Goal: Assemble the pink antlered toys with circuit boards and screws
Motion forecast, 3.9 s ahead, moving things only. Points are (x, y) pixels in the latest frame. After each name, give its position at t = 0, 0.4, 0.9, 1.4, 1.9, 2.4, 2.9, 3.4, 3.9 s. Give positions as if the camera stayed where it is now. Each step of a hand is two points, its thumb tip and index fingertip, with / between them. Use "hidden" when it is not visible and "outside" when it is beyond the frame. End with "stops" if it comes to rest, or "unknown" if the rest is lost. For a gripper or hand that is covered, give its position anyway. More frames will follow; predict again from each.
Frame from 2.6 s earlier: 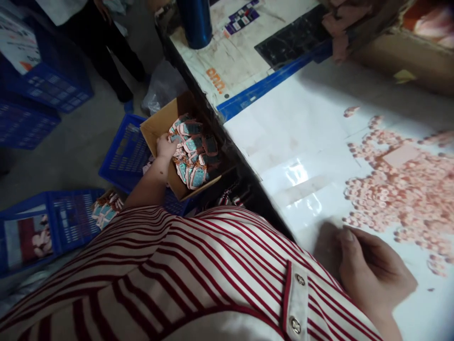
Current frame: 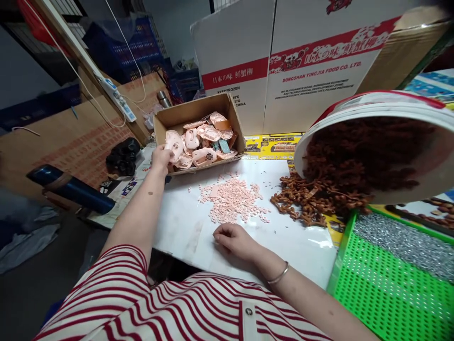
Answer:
pink toy shell: (172, 144) (165, 162) (141, 162) (144, 205) (193, 251) (225, 240) (212, 246) (199, 239) (199, 238)
green and brown circuit board: hidden hidden (160, 173) (181, 203) (218, 256) hidden hidden hidden (226, 244)
small round black speaker: hidden hidden hidden hidden hidden hidden hidden (231, 252) (243, 263)
left hand: (176, 154)/(173, 148) (163, 171)/(163, 156) (146, 174)/(144, 161) (149, 212)/(149, 195) (194, 237)/(194, 236) (212, 206)/(239, 212) (196, 224)/(213, 214) (178, 216)/(197, 212) (189, 226)/(203, 207)
right hand: (213, 238)/(217, 242) (214, 236)/(217, 238) (213, 235)/(218, 239) (183, 230)/(189, 202) (210, 263)/(202, 240) (241, 246)/(233, 246) (242, 248)/(247, 224) (222, 268)/(217, 247) (247, 260)/(236, 257)

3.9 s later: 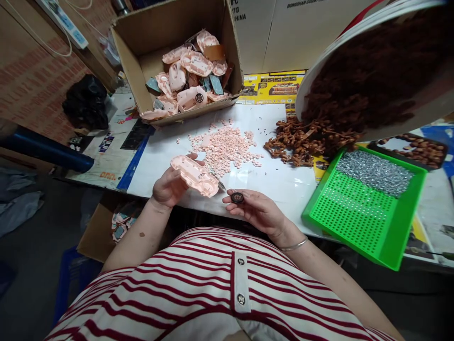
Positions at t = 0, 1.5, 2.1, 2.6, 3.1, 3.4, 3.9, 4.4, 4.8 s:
pink toy shell: (194, 176) (214, 178) (223, 182) (228, 192) (226, 194) (227, 194) (229, 189) (225, 184) (225, 189)
green and brown circuit board: (221, 185) (241, 212) hidden hidden hidden hidden hidden (234, 202) (238, 224)
small round black speaker: (237, 198) (265, 183) (237, 187) (236, 183) (230, 190) (230, 191) (234, 187) (247, 186) (241, 180)
left hand: (181, 169)/(194, 154) (212, 207)/(195, 190) (216, 205)/(211, 159) (231, 193)/(238, 183) (218, 180)/(239, 179) (218, 176)/(244, 178) (220, 181)/(236, 166) (213, 165)/(238, 160) (215, 161)/(243, 169)
right hand: (241, 195)/(230, 195) (254, 194)/(265, 175) (241, 196)/(237, 186) (242, 189)/(237, 183) (237, 191)/(230, 187) (236, 195)/(231, 189) (238, 195)/(236, 188) (250, 193)/(250, 191) (247, 187)/(243, 182)

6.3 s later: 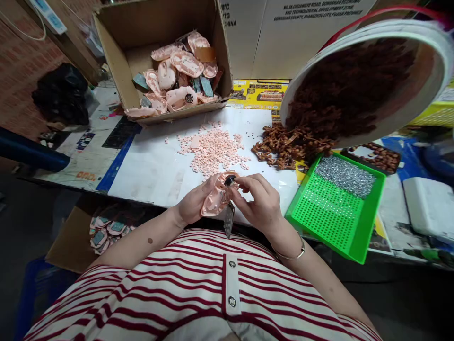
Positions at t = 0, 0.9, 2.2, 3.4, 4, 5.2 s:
pink toy shell: (219, 194) (209, 182) (211, 204) (214, 205) stops
green and brown circuit board: (229, 220) (224, 198) (233, 179) (237, 181) (232, 180) (229, 182)
small round black speaker: (230, 180) (209, 168) (215, 188) (216, 190) hidden hidden
left hand: (214, 176)/(238, 176) (216, 172)/(213, 165) (225, 196)/(219, 186) (225, 196)/(224, 191) (221, 205)/(223, 187) (223, 196)/(222, 190)
right hand: (232, 188)/(231, 183) (221, 212)/(232, 165) (231, 176)/(243, 168) (236, 175)/(241, 170) (230, 176)/(237, 169) (230, 196)/(233, 175)

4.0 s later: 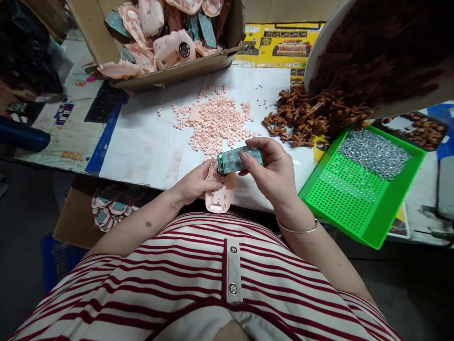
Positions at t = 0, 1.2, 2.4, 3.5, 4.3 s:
pink toy shell: (220, 189) (218, 187) (221, 187) (223, 187) (224, 179)
green and brown circuit board: (239, 159) (235, 162) (243, 161) (241, 171) (226, 180)
small round black speaker: hidden hidden (222, 172) (226, 170) (224, 162)
left hand: (225, 188)/(227, 168) (228, 178)/(226, 170) (228, 175)/(227, 169) (229, 176)/(229, 169) (230, 169)/(232, 163)
right hand: (238, 154)/(245, 145) (236, 178)/(240, 154) (248, 161)/(254, 165) (242, 178)/(238, 177) (232, 195)/(228, 196)

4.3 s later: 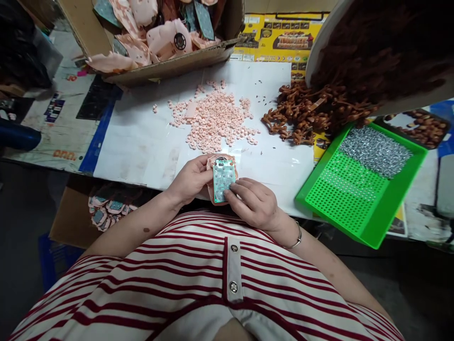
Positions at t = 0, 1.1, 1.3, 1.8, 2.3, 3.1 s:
pink toy shell: (222, 179) (219, 180) (218, 181) (218, 180) (222, 173) (256, 173)
green and brown circuit board: (224, 180) (222, 182) (220, 183) (220, 182) (223, 173) (256, 174)
small round black speaker: (222, 161) (220, 163) (219, 164) hidden hidden (260, 157)
left hand: (227, 169)/(230, 162) (226, 174)/(225, 167) (225, 175)/(226, 167) (225, 177)/(229, 162) (233, 176)/(232, 154) (270, 177)/(266, 163)
right hand: (230, 196)/(226, 196) (225, 196)/(223, 195) (216, 207)/(220, 196) (211, 198)/(219, 164) (214, 189)/(223, 155) (297, 202)/(302, 191)

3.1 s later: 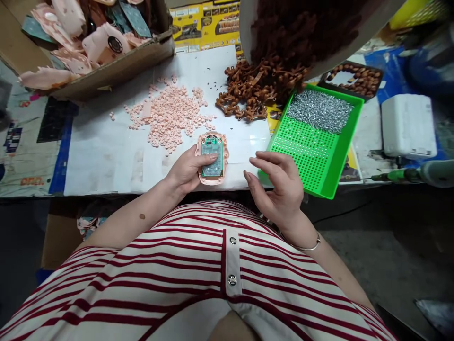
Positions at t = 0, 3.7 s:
pink toy shell: (212, 157) (248, 150)
green and brown circuit board: (212, 158) (248, 151)
small round black speaker: (211, 141) (249, 135)
electric screwdriver: (420, 174) (380, 157)
left hand: (222, 158)/(221, 146) (261, 150)/(256, 140)
right hand: (247, 175)/(245, 163) (288, 158)/(298, 133)

